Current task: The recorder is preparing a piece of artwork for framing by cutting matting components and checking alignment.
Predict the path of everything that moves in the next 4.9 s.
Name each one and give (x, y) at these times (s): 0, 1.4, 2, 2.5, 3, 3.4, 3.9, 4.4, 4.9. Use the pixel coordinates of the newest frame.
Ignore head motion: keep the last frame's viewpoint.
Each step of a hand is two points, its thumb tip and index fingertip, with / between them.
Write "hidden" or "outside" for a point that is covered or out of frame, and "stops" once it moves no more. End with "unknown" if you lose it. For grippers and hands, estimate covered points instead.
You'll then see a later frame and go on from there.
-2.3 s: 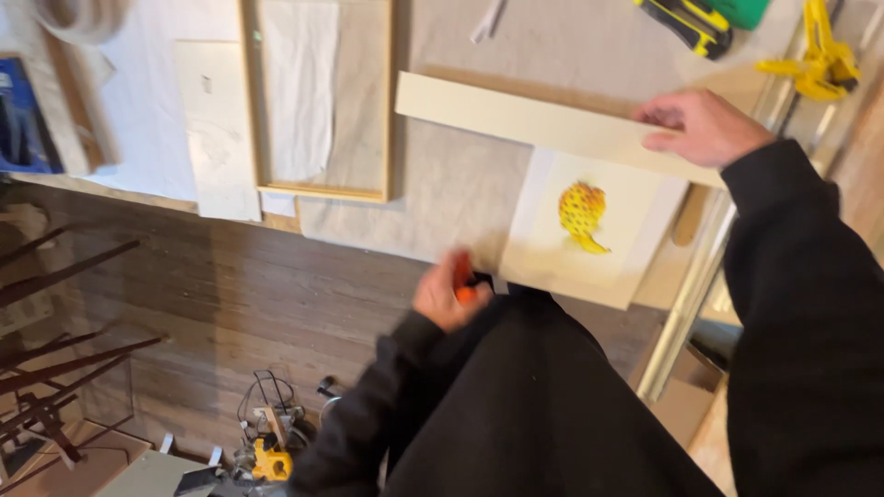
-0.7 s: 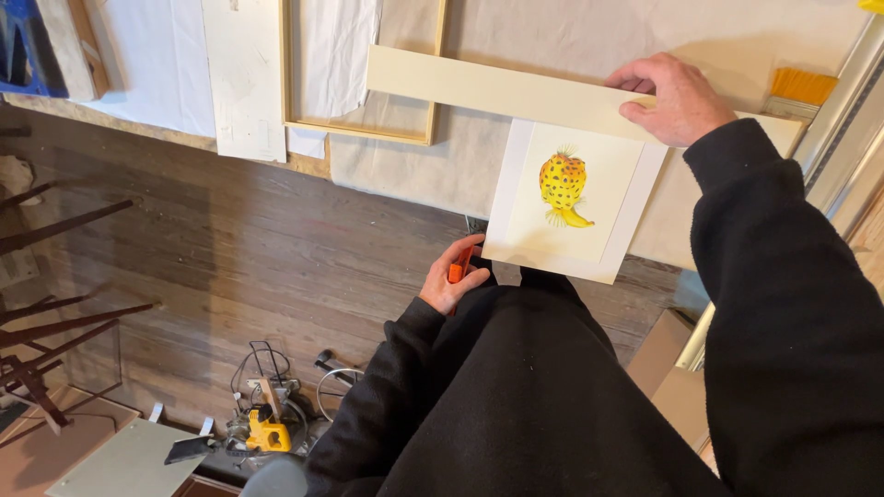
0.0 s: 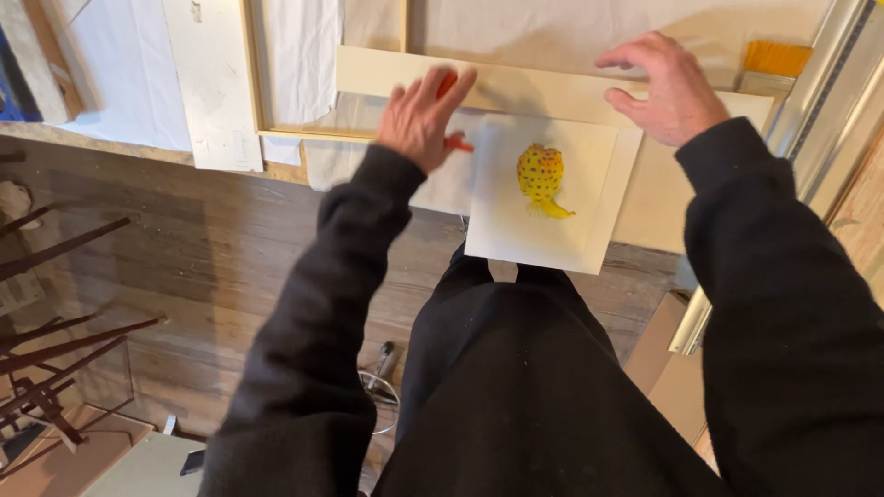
long cream mat board strip: (552, 94) (536, 303) (534, 303) (541, 258) (545, 246) stops
orange spring clamp: (452, 113) (446, 299) (440, 303) (444, 257) (449, 242) (446, 238) (446, 242) (445, 275) (541, 358)
left hand: (453, 128)/(469, 71) (441, 296)/(460, 266) (438, 300)/(455, 269) (439, 259)/(459, 227) (445, 249)/(462, 213) (443, 248)/(460, 211) (444, 250)/(461, 214) (456, 266)/(460, 213) (521, 337)/(554, 311)
right hand: (613, 98)/(605, 73) (636, 343)/(621, 300) (632, 347)/(618, 302) (639, 300)/(629, 256) (644, 284)/(632, 240) (641, 279)/(631, 235) (641, 278)/(629, 236) (627, 291)/(630, 243) (529, 375)/(554, 315)

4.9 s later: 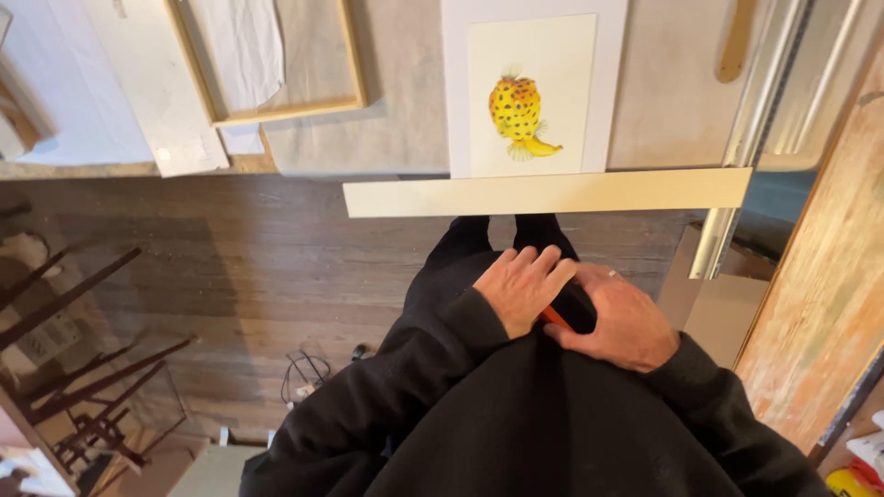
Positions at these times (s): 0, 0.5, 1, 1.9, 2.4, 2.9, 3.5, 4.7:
long cream mat board strip: (546, 193) (546, 193) (547, 202) (551, 206) (536, 209) (543, 209) (548, 219) (541, 207)
orange spring clamp: (554, 318) (541, 295) (554, 256) (564, 226) (559, 241) stops
yellow spring clamp: hidden hidden hidden hidden hidden hidden (757, 302) (509, 266)
left hand: (531, 300)/(561, 268) (523, 315)/(533, 253) (512, 218)/(499, 209) (516, 218)/(503, 220) (509, 224)/(497, 221) (517, 228)/(506, 221) (522, 232)/(514, 223) (489, 214)/(490, 228)
right hand: (543, 337)/(562, 272) (534, 327)/(548, 300) (534, 274)/(539, 277) (540, 250)/(539, 252) (629, 221)/(640, 207) unknown

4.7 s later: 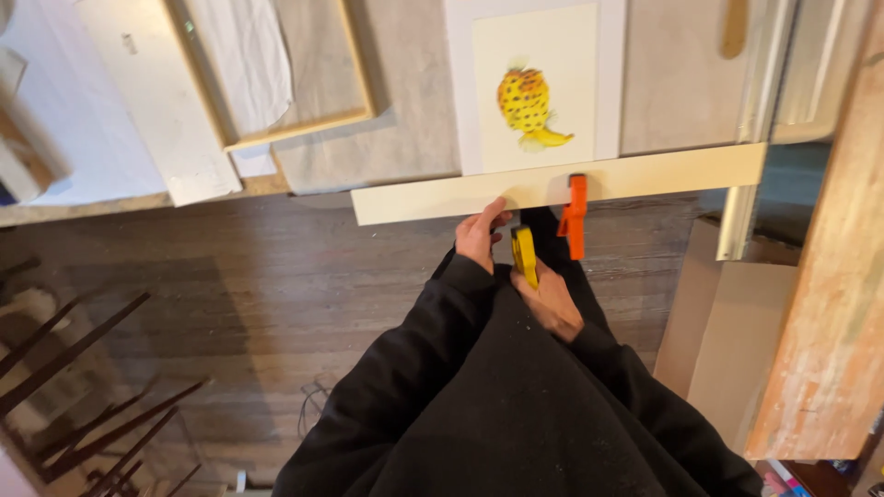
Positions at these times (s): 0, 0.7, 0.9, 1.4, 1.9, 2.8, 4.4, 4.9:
orange spring clamp: (575, 215) (575, 215) (575, 215) (575, 215) (575, 215) (592, 221) (582, 216) (582, 216)
yellow spring clamp: (525, 257) (522, 225) (515, 223) (512, 215) (516, 220) (514, 233) stops
left hand: (501, 202)/(503, 217) (498, 199)/(501, 213) (501, 199)/(499, 212) (497, 200)/(495, 213) (501, 202)/(500, 211) (504, 206)/(501, 216) (512, 216)/(510, 228) (510, 227)/(510, 235)
right hand: (508, 276)/(518, 278) (507, 243)/(515, 257) (501, 240)/(509, 252) (494, 233)/(502, 245) (509, 252)/(514, 244) (585, 228)/(593, 213) unknown

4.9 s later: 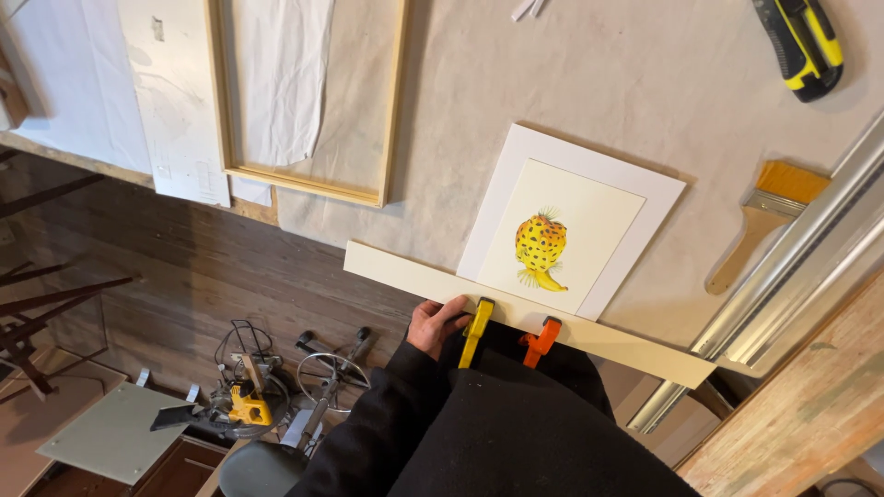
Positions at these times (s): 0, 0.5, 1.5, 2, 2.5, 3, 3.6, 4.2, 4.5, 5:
green triangular set square: hidden hidden (536, 221) (532, 218) (523, 212) stops
left hand: (465, 299)/(463, 302) (455, 297)/(455, 297) (406, 299)/(417, 317) (480, 227)/(454, 168) (469, 225)/(451, 171) stops

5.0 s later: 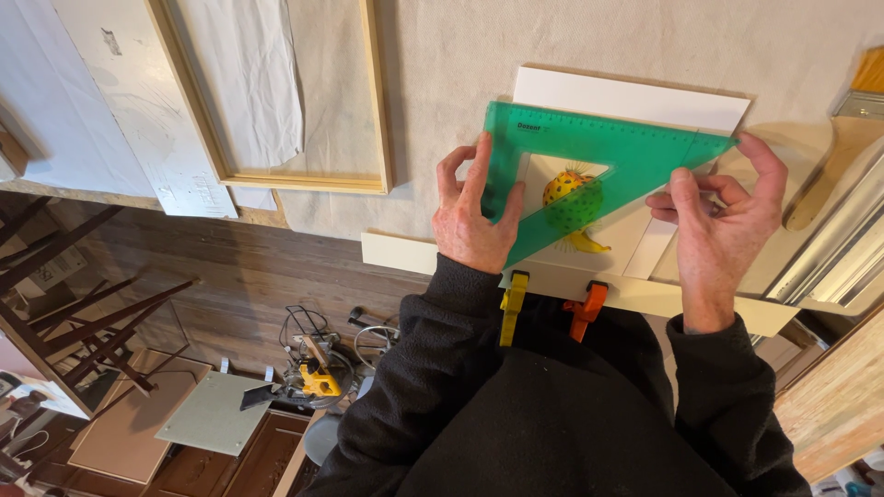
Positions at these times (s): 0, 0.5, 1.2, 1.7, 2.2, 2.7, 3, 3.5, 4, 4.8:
green triangular set square: (572, 166) (571, 166) (571, 171) (577, 171) (579, 173) (579, 175) (578, 176) (581, 182) (516, 165) (553, 140)
left hand: (516, 193)/(486, 136) (515, 193)/(486, 136) (513, 194)/(486, 138) (527, 187)/(495, 133) (530, 189)/(497, 134) (530, 189)/(497, 137) (529, 189)/(496, 138) (519, 198)/(496, 140) (485, 127)/(515, 60) (549, 111)/(590, 90)
right hand: (678, 179)/(743, 137) (675, 178)/(740, 135) (672, 178)/(735, 136) (694, 167)/(745, 141) (695, 167)/(746, 142) (695, 169)/(746, 145) (693, 170)/(744, 146) (678, 191)/(742, 164) (662, 225)/(665, 196) (603, 226)/(622, 198)

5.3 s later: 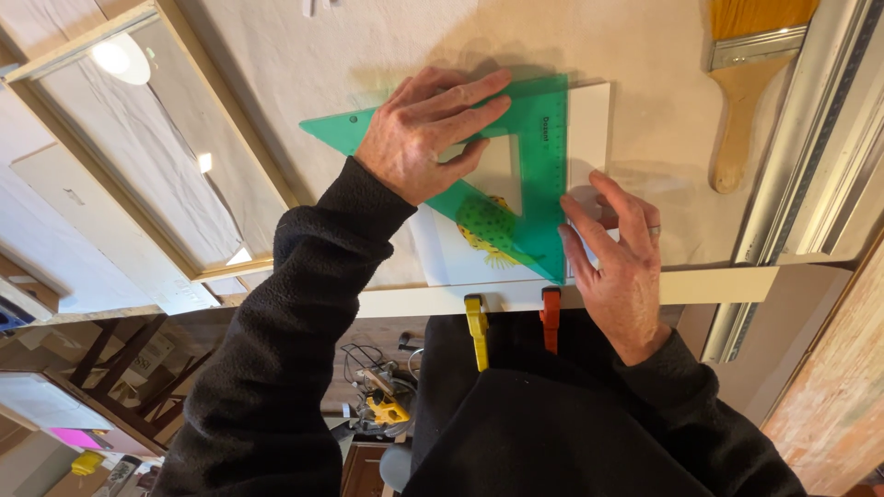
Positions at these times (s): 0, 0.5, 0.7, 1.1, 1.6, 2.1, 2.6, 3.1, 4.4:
green triangular set square: (483, 160) (483, 160) (483, 161) (483, 160) (484, 160) (401, 174) (429, 158) (428, 158) (403, 168)
left hand: (475, 137)/(502, 105) (474, 137)/(502, 104) (475, 137)/(502, 103) (474, 136)/(503, 104) (475, 135)/(503, 103) (392, 146)/(409, 120) (423, 132)/(446, 103) (421, 132)/(443, 104) (393, 136)/(410, 110)
right hand: (564, 233)/(559, 204) (563, 232)/(559, 203) (563, 234)/(560, 203) (562, 232)/(559, 202) (570, 230)/(565, 199) (568, 230)/(573, 193) (540, 239)/(573, 188) stops

